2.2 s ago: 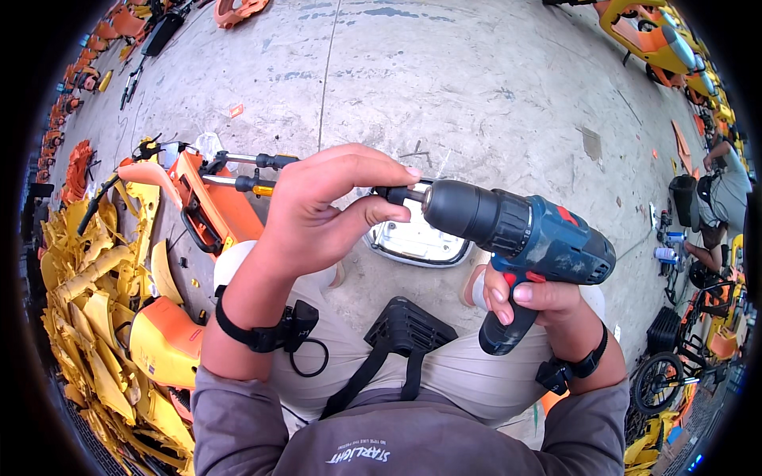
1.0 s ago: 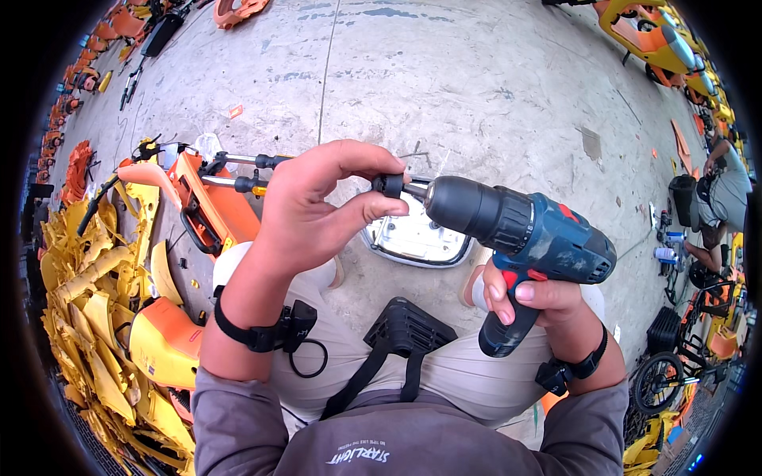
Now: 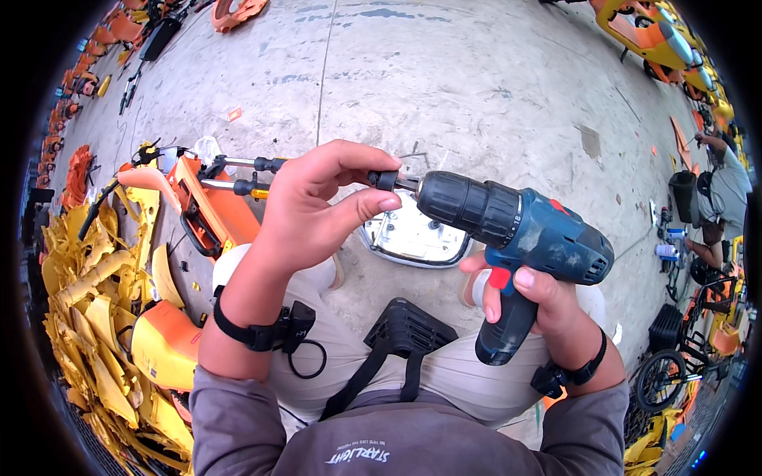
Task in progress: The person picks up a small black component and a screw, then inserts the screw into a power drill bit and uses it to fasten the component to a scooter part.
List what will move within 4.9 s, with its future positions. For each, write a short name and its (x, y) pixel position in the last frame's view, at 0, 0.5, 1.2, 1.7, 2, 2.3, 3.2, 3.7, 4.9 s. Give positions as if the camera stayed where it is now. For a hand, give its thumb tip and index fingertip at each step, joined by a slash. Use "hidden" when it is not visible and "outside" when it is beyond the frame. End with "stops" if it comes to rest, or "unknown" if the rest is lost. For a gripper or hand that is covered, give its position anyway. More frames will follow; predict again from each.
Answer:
blue and black cordless drill: (527, 232) (535, 240) (530, 235) (533, 241) (532, 240) (532, 241) (531, 244) (532, 248) (533, 252)
small black cylindrical component: (382, 180) (399, 192) (396, 193) (399, 200) (401, 202) (405, 207) (406, 215) (408, 221) (411, 224)
left hand: (390, 204)/(389, 166) (406, 214)/(406, 180) (404, 217)/(402, 181) (407, 223)/(406, 188) (404, 223)/(404, 189) (408, 226)/(410, 194) (415, 240)/(409, 203) (417, 246)/(412, 209) (426, 250)/(418, 211)
right hand: (522, 273)/(483, 226) (525, 289)/(492, 259) (529, 282)/(487, 238) (525, 295)/(494, 250) (525, 295)/(494, 248) (526, 294)/(495, 244) (525, 298)/(483, 255) (524, 302)/(479, 257) (521, 306)/(481, 261)

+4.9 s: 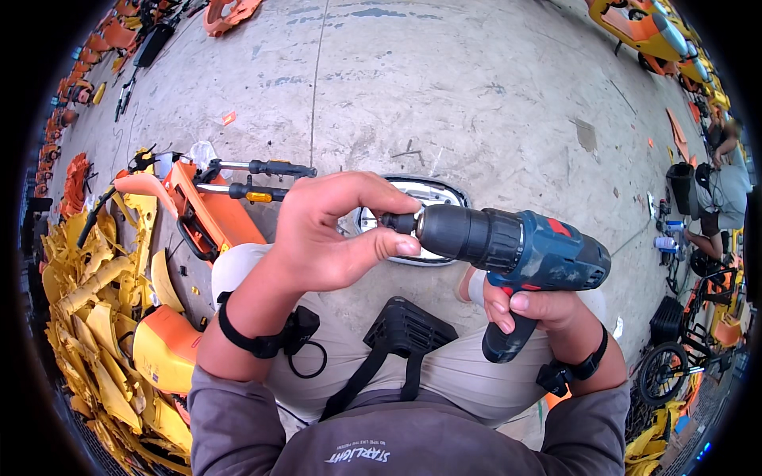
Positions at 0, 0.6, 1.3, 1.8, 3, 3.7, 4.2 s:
blue and black cordless drill: (526, 248) (526, 240) (531, 235) (528, 239) (500, 217) (448, 202) (472, 200)
small black cylindrical component: (400, 223) (407, 204) (417, 197) (415, 201) (394, 169) (348, 152) (356, 136)
left hand: (416, 249)/(407, 210) (416, 254)/(412, 161) (401, 212)/(409, 179) (400, 215)/(414, 182) (375, 157)/(381, 157) (345, 139)/(349, 144) (346, 119)/(352, 125)
right hand: (515, 303)/(473, 258) (516, 294)/(479, 258) (525, 293)/(488, 262) (524, 294)/(482, 250) (486, 262)/(460, 236) (419, 231)/(416, 228) (439, 229)/(433, 221)

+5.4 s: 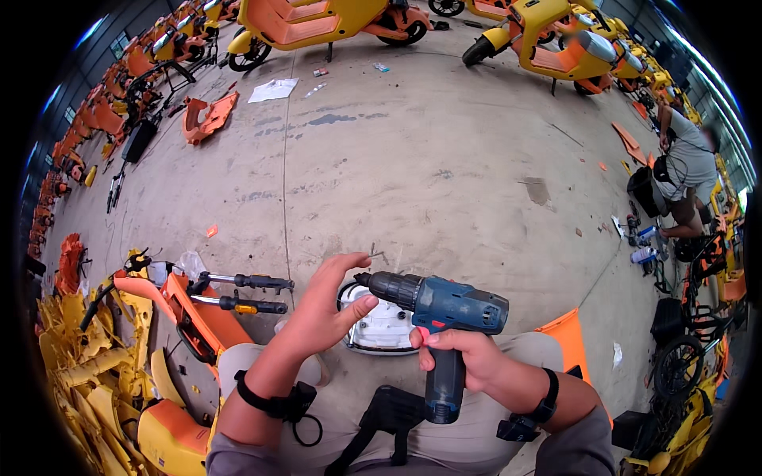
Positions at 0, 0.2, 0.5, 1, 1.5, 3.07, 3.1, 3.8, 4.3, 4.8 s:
blue and black cordless drill: (438, 305) (436, 312) (422, 326) (429, 329) (419, 320) (443, 325) (443, 326) (444, 326) (463, 327) (460, 328)
small black cylindrical component: (362, 280) hidden hidden hidden hidden hidden hidden hidden (348, 316) (347, 327)
left hand: (372, 295)/(360, 254) (364, 293)/(358, 276) (327, 304)/(324, 310) (315, 303)/(309, 313) (306, 290)/(306, 315) (333, 284)/(338, 318) (332, 284)/(338, 318) (335, 290)/(334, 313) (359, 337)/(356, 304) (358, 343)/(356, 314)
right hand: (433, 339)/(419, 323) (434, 350)/(416, 339) (422, 365)/(404, 363) (419, 369)/(402, 364) (412, 363)/(401, 355) (437, 368)/(425, 358) (437, 369)/(425, 358) (438, 369)/(426, 359) (459, 370)/(441, 353) (462, 371)/(435, 352)

